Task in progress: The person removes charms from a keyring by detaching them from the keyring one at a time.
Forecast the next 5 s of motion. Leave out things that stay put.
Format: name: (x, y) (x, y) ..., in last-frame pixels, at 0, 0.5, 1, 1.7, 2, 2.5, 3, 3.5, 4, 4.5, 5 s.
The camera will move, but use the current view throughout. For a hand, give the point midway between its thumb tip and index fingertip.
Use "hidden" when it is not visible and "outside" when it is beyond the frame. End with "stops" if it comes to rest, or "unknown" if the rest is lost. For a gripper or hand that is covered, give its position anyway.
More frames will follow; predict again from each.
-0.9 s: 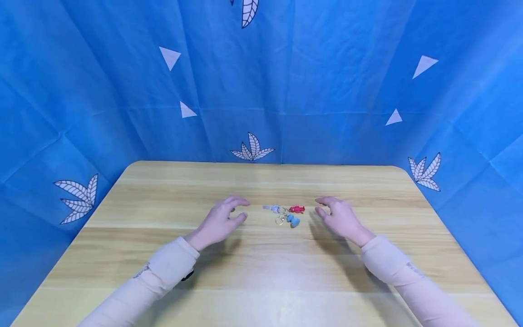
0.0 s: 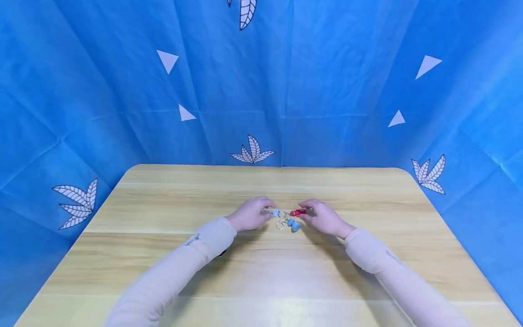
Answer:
left hand: (271, 212) (275, 211) (277, 213) (277, 216) (277, 218) (279, 220) (278, 210) (278, 207) (280, 205) stops
right hand: (296, 211) (286, 212) (286, 212) (286, 221) (286, 221) (287, 218) (287, 211) (286, 208) stops

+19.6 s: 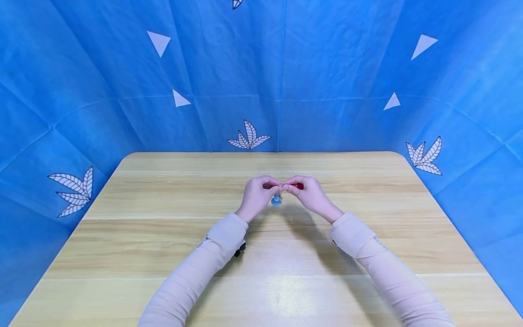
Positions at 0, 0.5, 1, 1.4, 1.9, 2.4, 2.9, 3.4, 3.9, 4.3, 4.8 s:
keyring with key and blue charm: (277, 195) (278, 191) (277, 192) (278, 198) (278, 196) (276, 193) (276, 192) (271, 190) (268, 192) stops
left hand: (279, 186) (276, 182) (276, 183) (280, 187) (278, 186) (276, 184) (275, 182) (264, 178) (265, 181) (265, 182) (269, 187)
right hand: (280, 187) (281, 185) (281, 185) (281, 188) (281, 186) (280, 185) (281, 184) (287, 186) (291, 188) (290, 180) (289, 179)

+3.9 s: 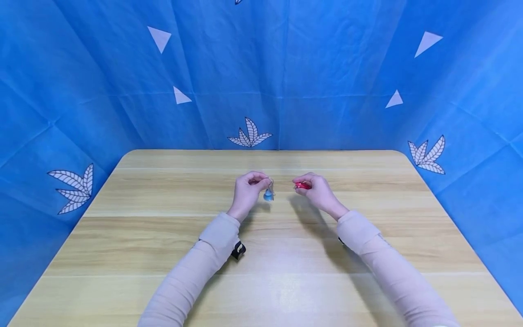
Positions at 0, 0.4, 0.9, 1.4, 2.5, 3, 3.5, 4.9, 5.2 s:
red charm: (302, 185) (301, 177) (298, 176) (296, 177) (297, 181) stops
right hand: (292, 187) (292, 179) (290, 177) (289, 179) (296, 177) (284, 180) (270, 195) (278, 195) (277, 196)

